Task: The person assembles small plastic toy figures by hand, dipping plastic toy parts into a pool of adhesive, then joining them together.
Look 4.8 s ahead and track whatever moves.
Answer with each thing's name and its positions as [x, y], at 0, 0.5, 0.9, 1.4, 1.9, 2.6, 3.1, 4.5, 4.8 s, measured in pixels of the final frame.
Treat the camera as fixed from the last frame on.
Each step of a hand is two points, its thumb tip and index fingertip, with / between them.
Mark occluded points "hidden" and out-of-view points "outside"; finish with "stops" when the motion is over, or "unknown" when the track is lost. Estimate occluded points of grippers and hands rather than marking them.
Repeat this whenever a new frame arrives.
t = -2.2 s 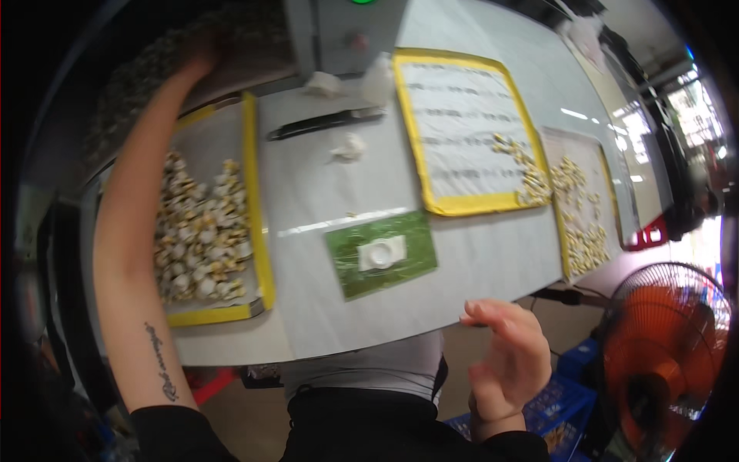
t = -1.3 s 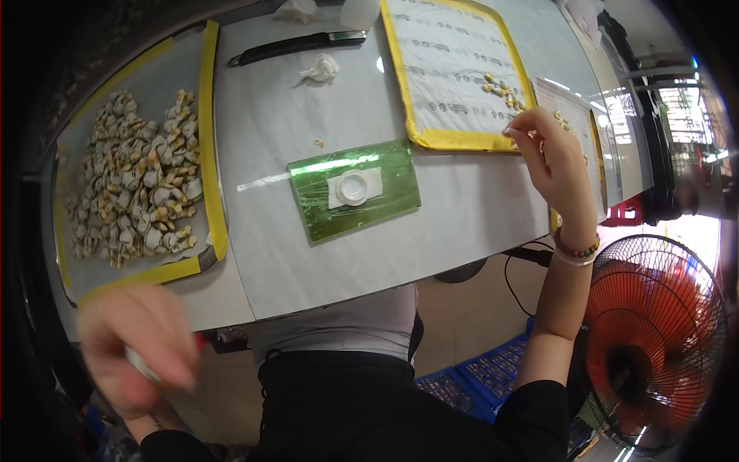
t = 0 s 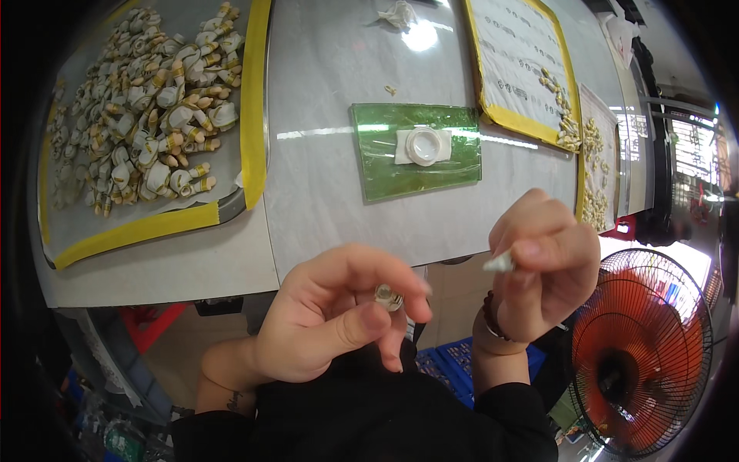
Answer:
white and gold toy torso: [389, 298] [408, 326] [408, 335] [408, 338] [410, 333] [398, 327] [388, 327] [395, 315] [403, 330]
white and gold toy arm: [499, 264] [436, 338] [423, 332] [418, 332] [415, 314] [386, 316] [378, 315] [408, 327] [416, 357]
white and gold toy arm: hidden hidden hidden hidden hidden hidden [464, 154] [420, 312] [430, 332]
left hand: [376, 314]/[407, 300] [387, 339]/[417, 308] [388, 337]/[408, 322] [398, 342]/[408, 333] [385, 321]/[430, 314] [367, 337]/[401, 296] [350, 335]/[396, 293] [369, 338]/[403, 291] [390, 364]/[392, 308]
right hand: [493, 255]/[518, 251] [421, 337]/[453, 332] [424, 334]/[437, 322] [421, 345]/[431, 329] [604, 180]/[608, 169] [602, 186]/[603, 183] [476, 161]/[471, 147] [403, 322]/[442, 311] [425, 340]/[441, 324]

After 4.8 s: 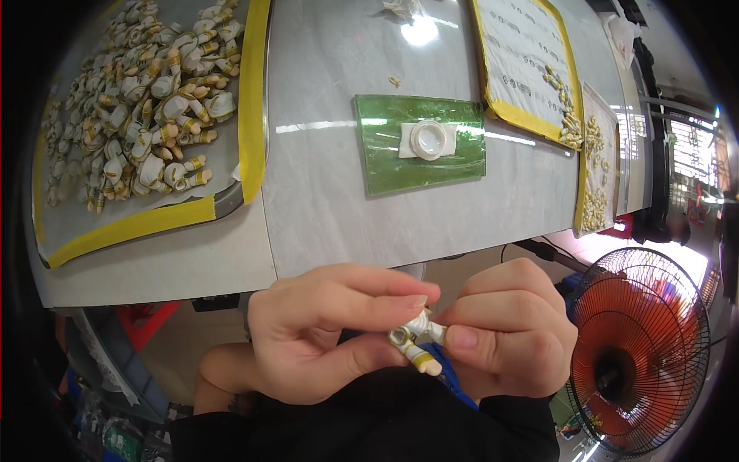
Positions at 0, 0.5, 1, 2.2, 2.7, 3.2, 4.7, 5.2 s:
white and gold toy torso: [410, 331] [424, 362] [427, 358] [425, 362] [427, 369] [436, 371] [431, 356] [430, 344]
white and gold toy arm: [423, 359] [432, 381] [434, 375] [406, 400] [408, 412] [423, 418] [410, 400] [405, 375]
white and gold toy arm: [436, 333] [440, 355] [441, 351] [433, 388] [436, 397] [448, 400] [440, 383] [434, 367]
left hand: [396, 367]/[398, 309] [413, 364]/[418, 344] [421, 365]/[419, 339] [429, 386]/[426, 371] [428, 403]/[415, 381] [430, 393]/[436, 379] [437, 372]/[430, 370] [427, 357]/[424, 343]
right hand: [430, 340]/[449, 325] [424, 363]/[449, 345] [427, 362]/[451, 341] [418, 356]/[446, 356] [431, 370]/[447, 362] [429, 371]/[448, 367] [420, 358]/[454, 358] [421, 347]/[446, 342]

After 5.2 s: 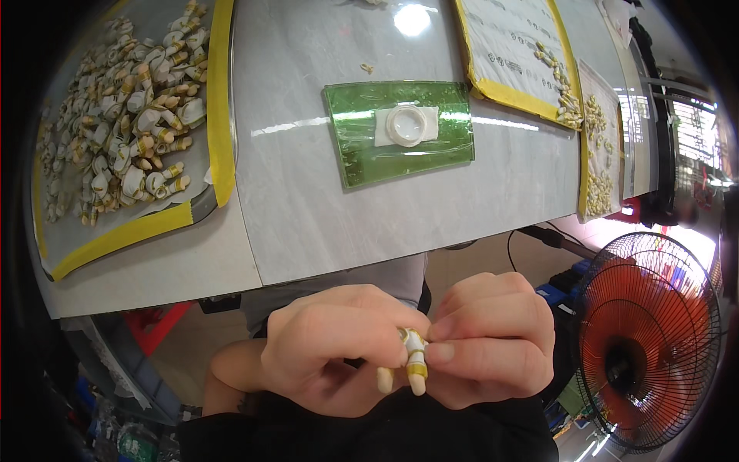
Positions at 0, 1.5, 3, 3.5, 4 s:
white and gold toy arm: [385, 378] [412, 353] hidden hidden hidden
white and gold toy arm: [416, 368] [433, 355] hidden hidden hidden
left hand: [409, 358]/[403, 343] [424, 354]/[420, 307] unknown
right hand: [404, 346]/[427, 343] [401, 321]/[424, 314] [468, 279]/[482, 273] [528, 271]/[527, 258] [580, 210]/[594, 196]

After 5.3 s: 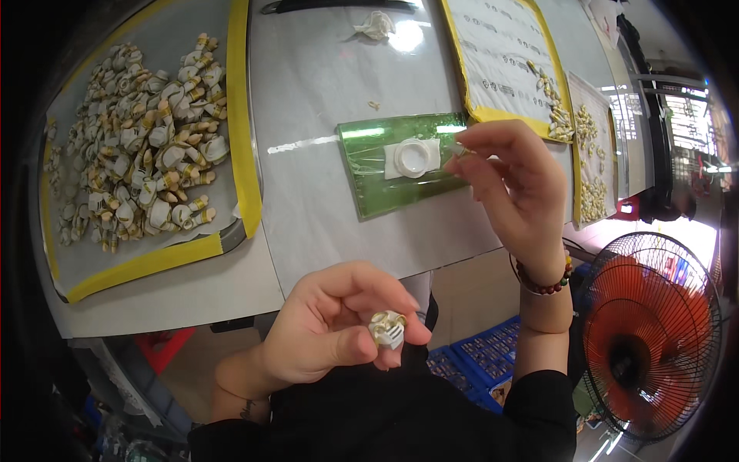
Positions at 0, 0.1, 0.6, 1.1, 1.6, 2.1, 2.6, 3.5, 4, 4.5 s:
white and gold toy torso: [388, 329] [384, 334] [374, 335] [382, 333] [403, 330] [411, 331] [420, 341] [415, 333] [397, 344] [376, 345]
white and gold toy arm: [457, 150] [436, 157] [423, 148] [426, 162] [448, 288] [427, 318] [427, 326] [418, 337] [389, 345] [369, 355]
left hand: [366, 343]/[391, 303] [358, 345]/[387, 304] [344, 348]/[381, 311] [351, 341]/[386, 312] [363, 327]/[411, 316] [383, 322]/[406, 325] [405, 332]/[415, 333] [407, 335]/[435, 318] [365, 350]/[415, 327] [341, 362]/[402, 327]
right hand: [472, 163]/[470, 142] [460, 163]/[453, 148] [441, 157]/[442, 149] [453, 168]/[452, 162] [455, 283]/[477, 272] [425, 318]/[449, 314] [425, 326]/[446, 326] [593, 182]/[592, 168] [599, 173]/[599, 173] [481, 173]/[478, 161]

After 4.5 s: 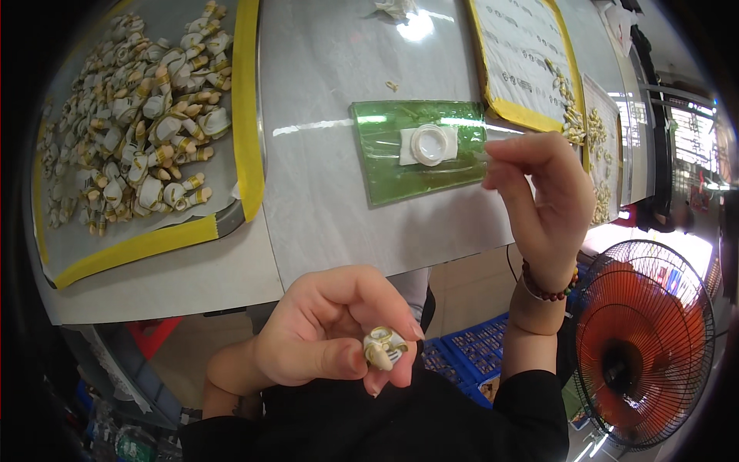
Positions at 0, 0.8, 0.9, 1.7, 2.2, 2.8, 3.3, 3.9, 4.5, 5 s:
white and gold toy torso: [386, 345] [349, 326] [355, 322] [384, 323] [403, 339] [416, 356] [422, 358] [419, 340] [415, 360] [162, 208]
white and gold toy arm: [379, 356] [351, 340] [363, 333] [399, 313] [424, 365] [429, 374] [435, 377] [394, 356] [396, 397] [163, 239]
white and gold toy arm: [479, 149] [435, 153] [465, 172] [418, 323] [426, 337] [431, 348] [436, 351] [420, 366] [425, 389] [189, 229]
left hand: [350, 365]/[412, 325] [319, 355]/[375, 293] [323, 352]/[380, 288] [349, 340]/[398, 294] [408, 367]/[402, 321] [401, 354]/[410, 338] [402, 356]/[420, 342] [384, 359]/[402, 317] [431, 383]/[419, 367] [204, 231]/[174, 208]
right hand: [496, 166]/[495, 153] [464, 166]/[457, 151] [475, 189]/[468, 172] [404, 330]/[434, 321] [420, 345]/[440, 329] [422, 349]/[448, 340] [424, 352]/[450, 344] [411, 343]/[442, 326] [415, 362]/[435, 357] [431, 343]/[451, 331]

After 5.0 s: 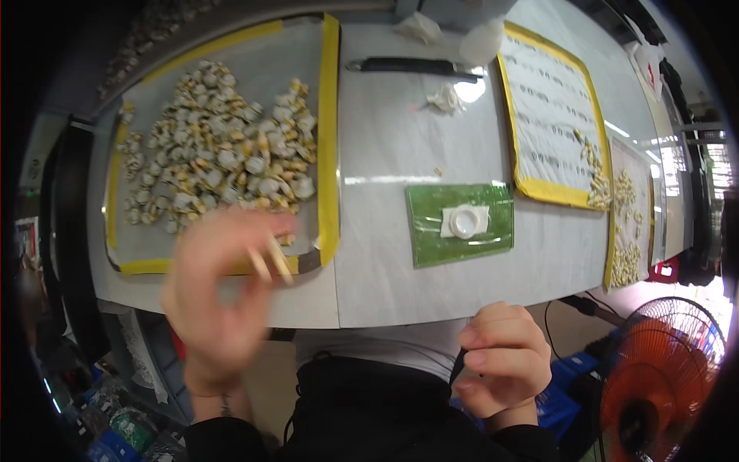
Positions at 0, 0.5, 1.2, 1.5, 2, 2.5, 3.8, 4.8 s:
white and gold toy torso: hidden hidden [222, 31] [354, 430] [444, 362] [435, 363] [452, 368] [439, 371]
white and gold toy arm: hidden hidden hidden [577, 169] [480, 223] [487, 251] [466, 361] [440, 364]
left hand: [289, 265]/[274, 246] outside [213, 18]/[229, 14] [357, 455]/[375, 435] [438, 365]/[460, 353] [424, 365]/[450, 345] [441, 372]/[471, 362] [435, 377]/[452, 369]
right hand: [450, 378]/[464, 365] [522, 341]/[535, 323] [601, 163]/[596, 151] [588, 165]/[592, 158] [501, 227]/[497, 219] [496, 263]/[504, 251] [496, 363]/[505, 323] [637, 225]/[636, 219]

